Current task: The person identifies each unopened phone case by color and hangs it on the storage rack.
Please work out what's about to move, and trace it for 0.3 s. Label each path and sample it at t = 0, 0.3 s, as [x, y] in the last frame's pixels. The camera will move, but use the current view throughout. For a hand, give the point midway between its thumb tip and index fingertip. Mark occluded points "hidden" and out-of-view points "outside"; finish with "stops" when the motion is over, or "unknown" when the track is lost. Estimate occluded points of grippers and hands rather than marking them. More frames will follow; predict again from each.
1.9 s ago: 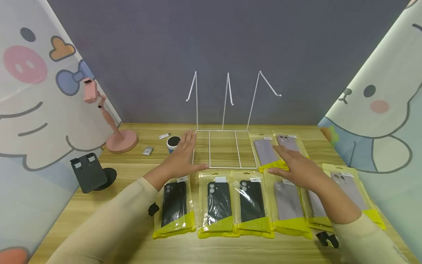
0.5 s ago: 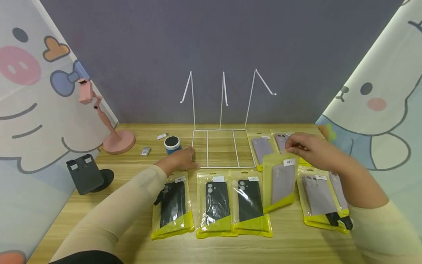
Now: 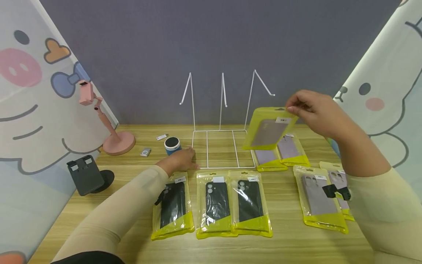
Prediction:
right hand: [291, 109] [285, 93]

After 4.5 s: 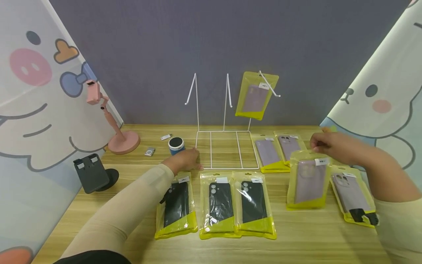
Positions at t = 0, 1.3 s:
purple phone case in yellow pouch: [309, 180] [265, 115]
right hand: [318, 151] [278, 87]

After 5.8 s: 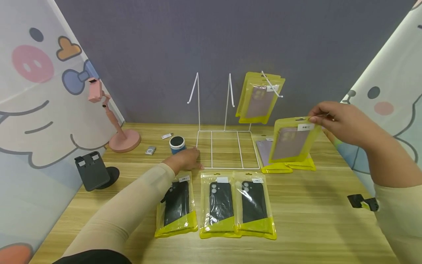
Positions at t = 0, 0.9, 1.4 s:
purple phone case in yellow pouch: [292, 141] [272, 120] [265, 108]
right hand: [315, 120] [288, 93] [280, 83]

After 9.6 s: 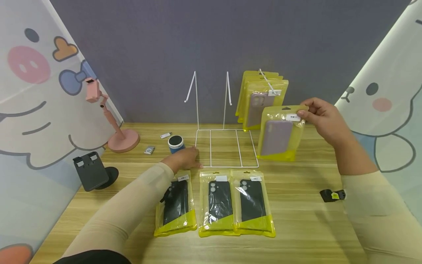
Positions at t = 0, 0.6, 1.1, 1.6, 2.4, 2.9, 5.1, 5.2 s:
purple phone case in yellow pouch: [280, 134] [272, 122] [265, 110] stops
black phone case in yellow pouch: [253, 202] [253, 202] [253, 202] [253, 202] [253, 202] [253, 202] [243, 171] [236, 164]
right hand: [302, 111] [293, 95] [285, 89] [287, 89] [277, 149] [253, 161] unknown

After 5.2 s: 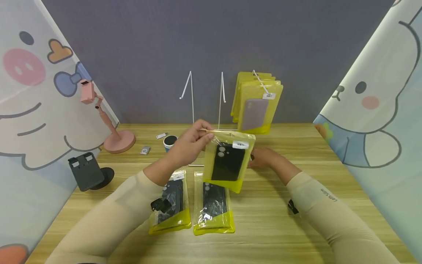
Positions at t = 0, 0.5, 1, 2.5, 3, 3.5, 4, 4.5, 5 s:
black phone case in yellow pouch: [228, 161] [191, 128] [186, 121] [191, 96] stops
black phone case in yellow pouch: [214, 202] [214, 202] [214, 202] [214, 202] [214, 202] [214, 202] [215, 198] [207, 161] [190, 127]
left hand: [212, 134] [167, 103] [162, 95] [169, 77] [187, 126] [201, 177] [200, 174] [193, 140] [168, 105]

